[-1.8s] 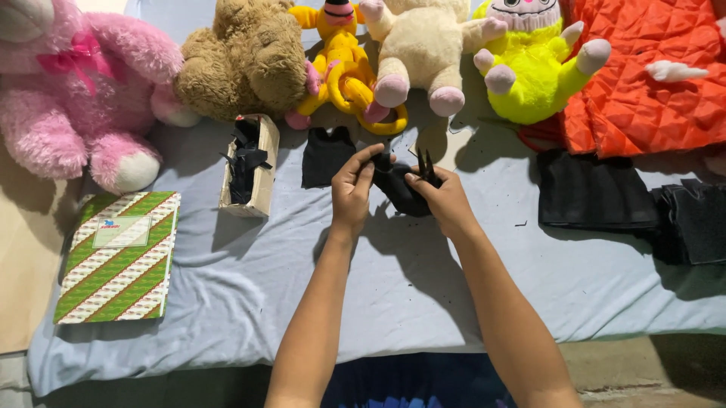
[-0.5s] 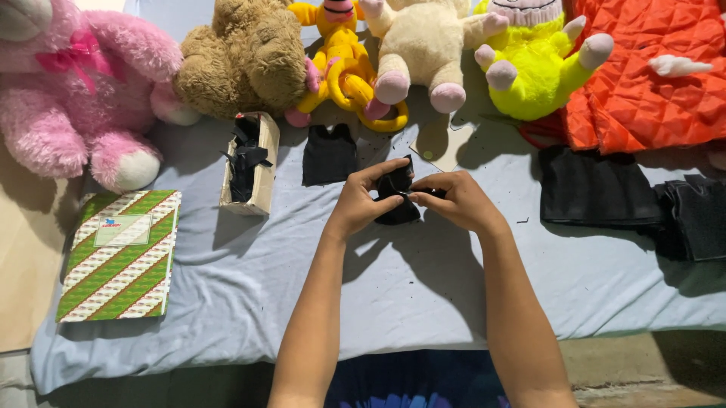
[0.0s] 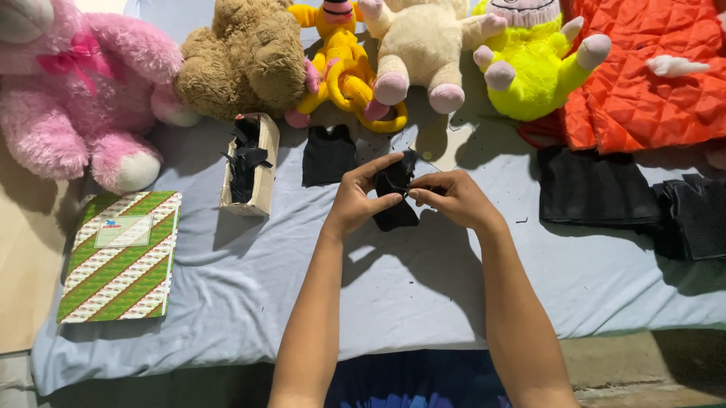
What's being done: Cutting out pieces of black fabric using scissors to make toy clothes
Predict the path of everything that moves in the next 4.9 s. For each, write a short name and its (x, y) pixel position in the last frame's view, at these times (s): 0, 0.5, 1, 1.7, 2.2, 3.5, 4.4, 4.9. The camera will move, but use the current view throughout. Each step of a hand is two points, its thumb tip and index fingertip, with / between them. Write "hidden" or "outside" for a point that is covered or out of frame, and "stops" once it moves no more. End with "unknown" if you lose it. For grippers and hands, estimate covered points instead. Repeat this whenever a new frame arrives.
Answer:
black thread snips: (424, 192) (424, 192) (421, 189) (413, 188) (414, 186) (407, 181) stops
left hand: (405, 199)/(401, 154) (407, 201)/(404, 155) (405, 197)/(397, 148) (408, 195)/(398, 143) (407, 193)/(395, 142) (401, 187)/(383, 136) (406, 191)/(388, 137) (408, 195)/(391, 138)
right hand: (411, 191)/(403, 189) (410, 195)/(404, 193) (411, 187)/(402, 188) (408, 180)/(399, 189) (411, 174)/(399, 181) (406, 173)/(395, 179) stops

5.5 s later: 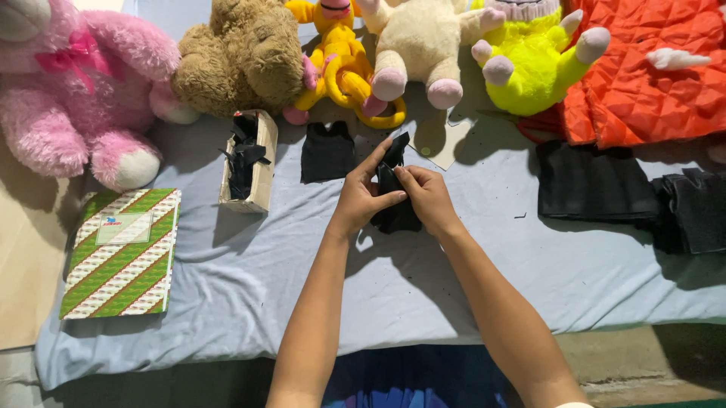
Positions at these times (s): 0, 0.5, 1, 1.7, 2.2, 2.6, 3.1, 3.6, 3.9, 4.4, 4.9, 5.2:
black fabric piece: (392, 188) (389, 189) (396, 212) (400, 211) (398, 212) (401, 214) (402, 216) (402, 218) (403, 219) (404, 220) (399, 212) (399, 212)
black thread snips: (402, 175) (416, 171) (432, 161) (440, 162) (427, 181) (430, 183) (428, 186) (428, 188) (425, 188) (425, 188) (437, 175) (441, 162)
thin black fabric scrap: hidden hidden hidden hidden hidden hidden hidden hidden hidden hidden (390, 166) (357, 156)
left hand: (407, 194)/(389, 137) (400, 193)/(379, 138) (398, 184)/(394, 154) (397, 184)/(402, 168) (392, 187)/(396, 167) (394, 190)/(401, 167) (402, 201)/(408, 173) (402, 205)/(408, 176) (405, 207)/(412, 177) (405, 206)/(411, 175) (393, 173)/(390, 160) (347, 150)/(346, 144)
right hand: (401, 169)/(393, 180) (407, 160)/(403, 163) (410, 160)/(414, 161) (431, 168)/(425, 146) (421, 177)/(426, 201) (414, 176)/(421, 197) (411, 183)/(418, 202) (411, 187)/(422, 206) (407, 187)/(417, 205) (406, 190)/(415, 206) (418, 169)/(424, 185) (426, 154)/(427, 172)

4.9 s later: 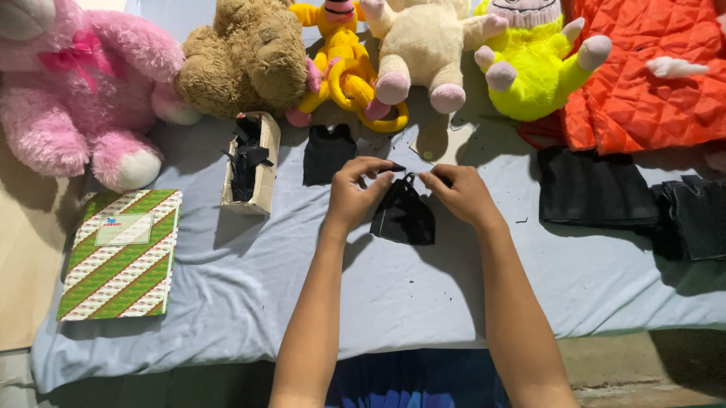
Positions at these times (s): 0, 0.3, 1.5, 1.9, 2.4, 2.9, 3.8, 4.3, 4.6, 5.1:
black fabric piece: (403, 215) (403, 215) (403, 215) (403, 215) (403, 215) (407, 214) (407, 213) (415, 210) (407, 190) (399, 176)
black thread snips: (440, 178) (444, 165) (438, 166) (437, 166) (437, 168) (435, 181) (439, 159) (448, 153) (453, 151) (433, 159)
thin black fabric scrap: (394, 169) (361, 158) (237, 134) hidden hidden hidden hidden hidden hidden hidden
left hand: (397, 175)/(394, 163) (352, 153)/(350, 146) (224, 138)/(225, 129) (257, 149)/(260, 160) (264, 135)/(264, 139) (390, 175)/(386, 172) (414, 204)/(418, 173) (407, 206)/(403, 181) (401, 192)/(399, 153) (393, 188)/(380, 136)
right hand: (421, 173)/(426, 188) (429, 157)/(430, 175) (424, 159)/(425, 174) (423, 158)/(425, 174) (421, 160)/(424, 174) (415, 191)/(414, 184) (413, 171)/(420, 166) (417, 160)/(427, 159) (432, 148)/(431, 152) (417, 177)/(413, 164)

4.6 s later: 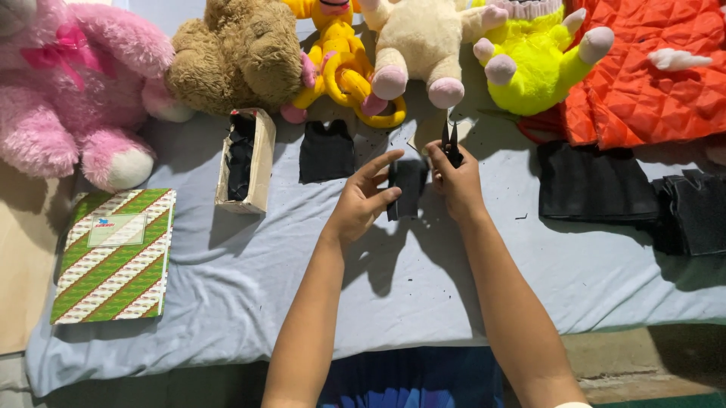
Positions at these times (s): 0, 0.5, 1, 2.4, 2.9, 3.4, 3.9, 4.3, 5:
black fabric piece: (405, 188) (397, 174) (391, 183) (390, 174) (382, 170) (363, 167) (352, 163) stops
black thread snips: (451, 147) (431, 156) (411, 169) (420, 163) (418, 164) (409, 172) (398, 181) (386, 178) (390, 183)
left hand: (399, 191)/(397, 151) (391, 187)/(377, 133) (370, 166)/(373, 141) (397, 204)/(403, 194) (382, 171)/(385, 166) (356, 163)/(357, 155) (371, 168)/(357, 151) (373, 165)/(355, 148) (378, 166)/(358, 150)
right hand: (431, 145)/(429, 149) (416, 175)/(411, 161) (402, 171)/(399, 188) (421, 164)/(411, 180) (396, 183)/(407, 185) (394, 174)/(388, 184) (402, 167)/(385, 188) (393, 170)/(380, 192) (392, 168)/(388, 195)

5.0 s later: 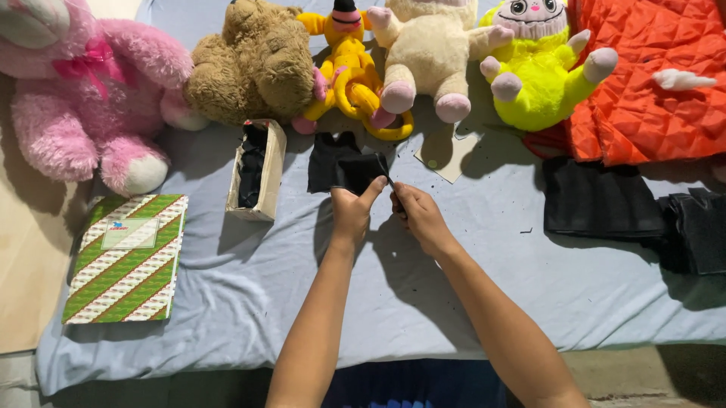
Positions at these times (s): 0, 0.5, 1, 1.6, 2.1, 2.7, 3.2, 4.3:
left hand: (384, 177)/(366, 161) (388, 180)/(375, 167) (386, 178)/(373, 168) (391, 179)/(377, 169) (397, 183)/(382, 170) (401, 186)/(382, 170) (391, 176)/(385, 172) (380, 170)/(361, 155)
right hand: (398, 179)/(394, 205) (402, 178)/(394, 204) (403, 177)/(396, 202) (405, 175)/(400, 200) (407, 176)/(399, 186) (410, 174)/(402, 183) (406, 177)/(396, 183) (407, 174)/(393, 183)

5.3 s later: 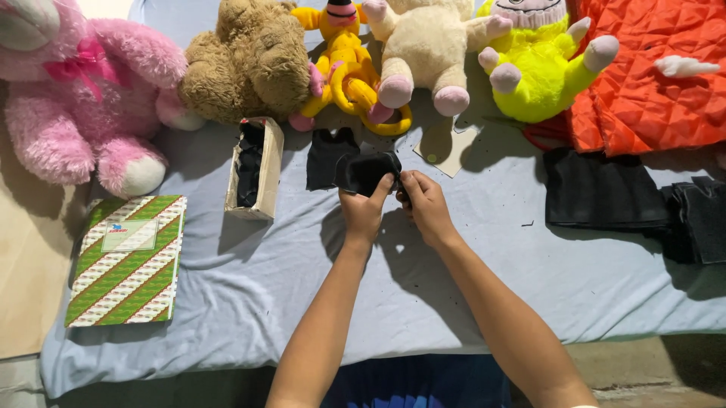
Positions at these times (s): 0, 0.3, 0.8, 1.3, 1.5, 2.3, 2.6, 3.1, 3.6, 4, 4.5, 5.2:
left hand: (391, 174)/(374, 166) (394, 173)/(378, 168) (402, 177)/(383, 171) (367, 163)/(361, 158) (363, 167)/(355, 159) (378, 175)/(366, 168) (387, 176)/(375, 168) (382, 172)/(374, 167) (391, 178)/(375, 165) (391, 177)/(373, 165) (391, 176)/(376, 162) (401, 181)/(388, 169)

